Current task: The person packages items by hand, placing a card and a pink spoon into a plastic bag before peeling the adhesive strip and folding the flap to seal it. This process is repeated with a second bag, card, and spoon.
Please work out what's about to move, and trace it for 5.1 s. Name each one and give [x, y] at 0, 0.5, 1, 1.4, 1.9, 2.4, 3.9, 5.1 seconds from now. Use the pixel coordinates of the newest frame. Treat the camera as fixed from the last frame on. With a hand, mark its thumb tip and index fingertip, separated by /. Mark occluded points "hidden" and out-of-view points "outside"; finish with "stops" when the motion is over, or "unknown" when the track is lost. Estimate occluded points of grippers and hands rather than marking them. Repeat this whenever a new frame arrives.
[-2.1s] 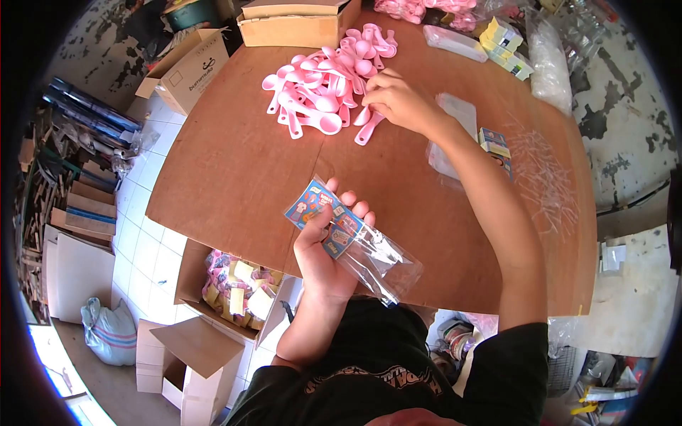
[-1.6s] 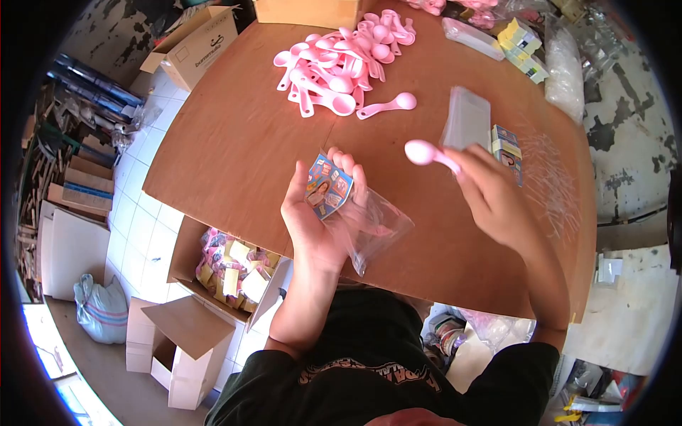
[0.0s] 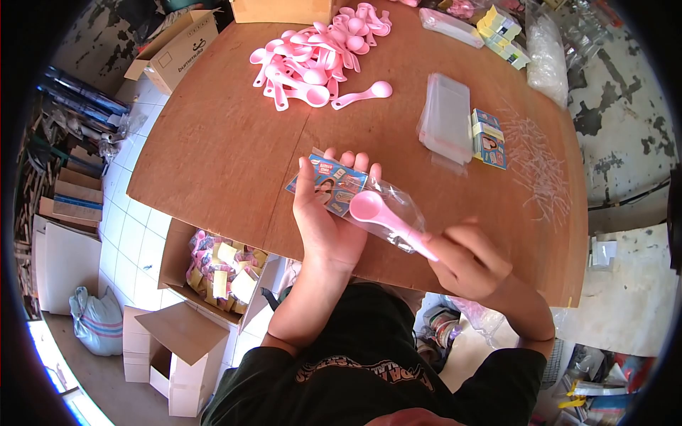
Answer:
clear plastic bag with printed card: [357, 199] [369, 208] [527, 135] [455, 220] [459, 264] [461, 272] [463, 199] [418, 219]
pink plastic spoon: [390, 220] [387, 221] [532, 136] [454, 222] [445, 267] [457, 268] [471, 196] [423, 194]
left hand: [302, 160]/[335, 153] [319, 162]/[357, 159] [320, 170]/[339, 141] [451, 235]/[443, 172] [445, 225]/[460, 205] [442, 255]/[472, 217] [439, 200]/[421, 134] [399, 176]/[409, 166]
right hand: [437, 240]/[431, 235] [427, 242]/[429, 236] [568, 159]/[569, 140] [502, 203]/[493, 198] [479, 219]/[486, 202] [489, 225]/[495, 222] [486, 185]/[485, 162] [447, 189]/[437, 178]

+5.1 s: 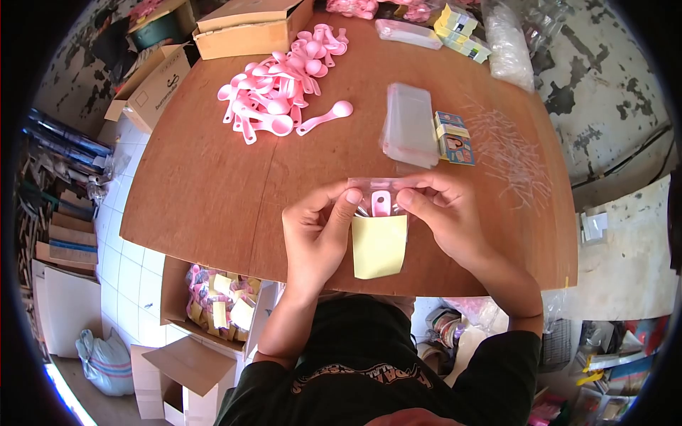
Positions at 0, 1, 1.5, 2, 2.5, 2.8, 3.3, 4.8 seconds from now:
clear plastic bag with printed card: [379, 229] [374, 249] [222, 303] hidden hidden hidden hidden hidden
pink plastic spoon: [380, 206] [379, 219] [231, 293] hidden hidden hidden hidden hidden
clear plastic bag: hidden hidden hidden [410, 127] [409, 129] [357, 196] [342, 200] [359, 127]
blue printed card with yellow back: hidden hidden hidden hidden hidden hidden [456, 149] [457, 172]
left hand: [354, 192]/[363, 182] [360, 250]/[352, 218] [216, 316]/[218, 294] [312, 342]/[333, 311] [377, 227]/[381, 191] [374, 212]/[386, 203] [357, 200]/[349, 170] [376, 133]/[369, 109]
right hand: [403, 197]/[394, 187] [395, 250]/[394, 219] [420, 164]/[417, 142] [422, 150]/[426, 152] [427, 161]/[426, 158] [403, 239]/[401, 228] [469, 164]/[465, 152] [470, 155]/[472, 145]

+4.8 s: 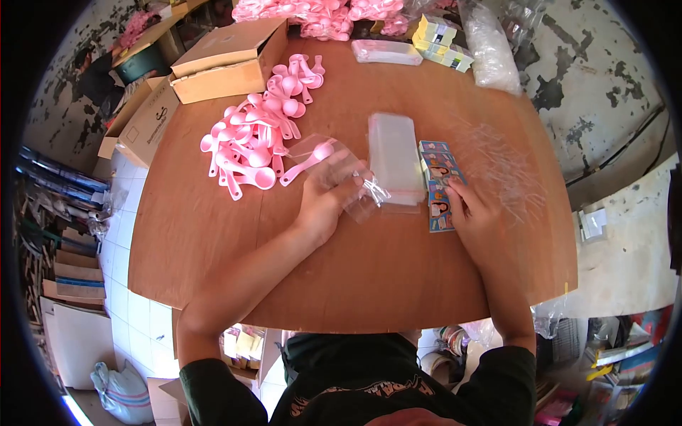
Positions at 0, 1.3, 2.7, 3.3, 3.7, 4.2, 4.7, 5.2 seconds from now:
clear plastic bag: [339, 176] [336, 178] [281, 257] [296, 271] [295, 268] [309, 287] [309, 291] [292, 284]
blue printed card with yellow back: [441, 168] [448, 170] [330, 296] [309, 278] [308, 273] [321, 288] [313, 290] [289, 280]
left hand: [357, 182]/[347, 154] [357, 183]/[346, 156] [299, 267]/[284, 229] [320, 290]/[320, 262] [329, 296]/[335, 272] [346, 315]/[352, 286] [311, 286]/[306, 249] [281, 271]/[278, 239]
right hand: [455, 192]/[455, 181] [466, 194]/[468, 178] [354, 318]/[357, 309] [347, 301]/[356, 286] [342, 302]/[348, 292] [355, 316]/[364, 294] [366, 307]/[366, 287] [353, 301]/[367, 277]

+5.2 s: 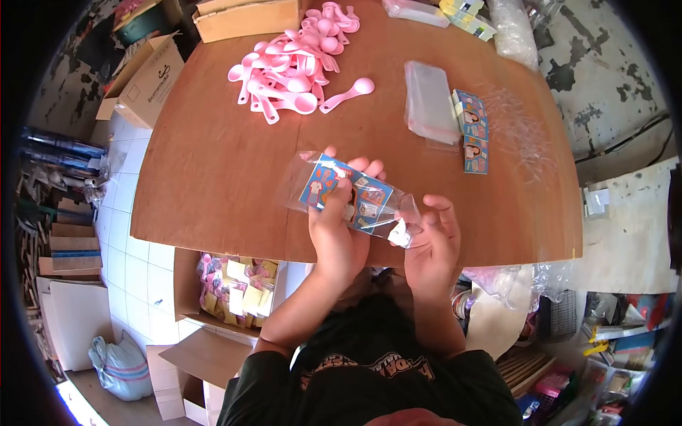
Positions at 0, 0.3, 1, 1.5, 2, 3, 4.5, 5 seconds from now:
pink plastic spoon: [348, 94] [348, 94] [348, 94] [348, 94] [352, 112] [456, 202] [402, 242] [406, 221]
clear plastic bag: [350, 198] [358, 197] [394, 205] [340, 200] [336, 197] [442, 198] [424, 220] [419, 202]
blue printed card with yellow back: [346, 194] [357, 193] [381, 191] [316, 185] [307, 179] [404, 183] [426, 253] [429, 228]
left hand: [343, 180]/[335, 151] [349, 179]/[347, 152] [408, 197]/[400, 165] [317, 173]/[323, 152] [303, 162]/[314, 151] [350, 174]/[372, 156] [410, 224]/[416, 192] [412, 204]/[405, 181]
right hand: [416, 217]/[427, 195] [397, 210]/[411, 190] [414, 215]/[410, 204] [395, 172]/[396, 155] [354, 115]/[342, 101] [468, 229]/[481, 219] [536, 148]/[525, 147] [544, 155]/[539, 142]

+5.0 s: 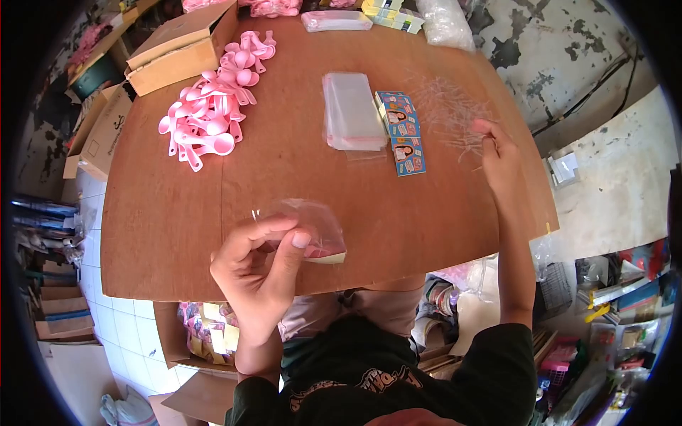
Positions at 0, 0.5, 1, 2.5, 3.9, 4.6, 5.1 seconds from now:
pink plastic spoon: [317, 249] [329, 214] [316, 221] hidden hidden hidden hidden
clear plastic bag: [309, 231] [334, 222] [333, 241] [229, 341] hidden hidden hidden
blue printed card with yellow back: [325, 257] [341, 238] [335, 253] [228, 346] hidden hidden hidden
clear plastic bag: hidden hidden hidden [341, 113] [324, 132] [312, 147] [313, 148]
blue printed card with yellow back: hidden hidden hidden hidden [386, 100] [400, 114] [390, 115]
left hand: [302, 235]/[289, 214] [326, 220]/[317, 193] [306, 217]/[309, 204] [232, 345]/[231, 329] [353, 162]/[345, 138] [332, 153]/[326, 133] [322, 149]/[317, 131]
right hand: [483, 136]/[475, 124] [352, 211]/[342, 194] [353, 202]/[345, 190] [359, 140]/[357, 129] [341, 148]/[340, 138] [406, 111]/[411, 108] [396, 110]/[390, 96]

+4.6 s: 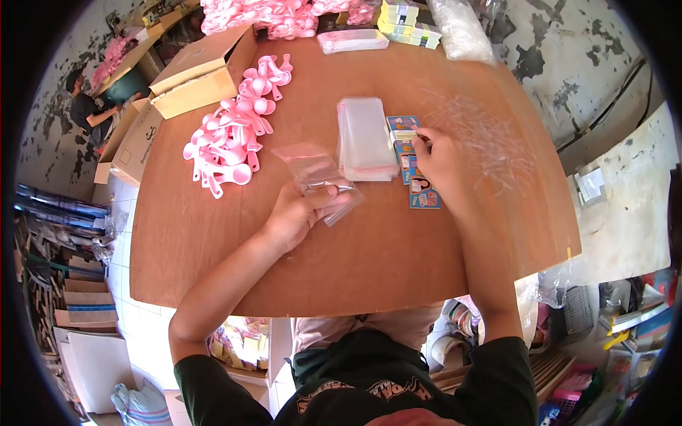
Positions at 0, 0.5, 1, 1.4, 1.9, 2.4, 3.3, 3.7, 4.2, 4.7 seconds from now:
clear plastic bag: [319, 182] [320, 183] [301, 174] [296, 165] [293, 166] [285, 169] [297, 175] [288, 165] [288, 180] [292, 186]
blue printed card with yellow back: [409, 144] [392, 149] [400, 142] [349, 178] [324, 194] [303, 183] [290, 175] [295, 167] [292, 184] [288, 186]
left hand: [335, 189]/[334, 167] [327, 186]/[326, 165] [308, 173]/[305, 151] [295, 165]/[295, 148] [300, 168]/[300, 148] [286, 163]/[285, 143] [298, 172]/[309, 165] [321, 189]/[331, 177] [287, 169]/[309, 159] [294, 177]/[305, 156]
right hand: [416, 139]/[422, 135] [400, 142]/[394, 129] [411, 139]/[424, 133] [370, 152]/[370, 141] [338, 174]/[337, 163] [331, 193]/[331, 181] [328, 192]/[325, 168] [329, 185]/[327, 170] [327, 194]/[324, 191] [327, 196]/[324, 197]

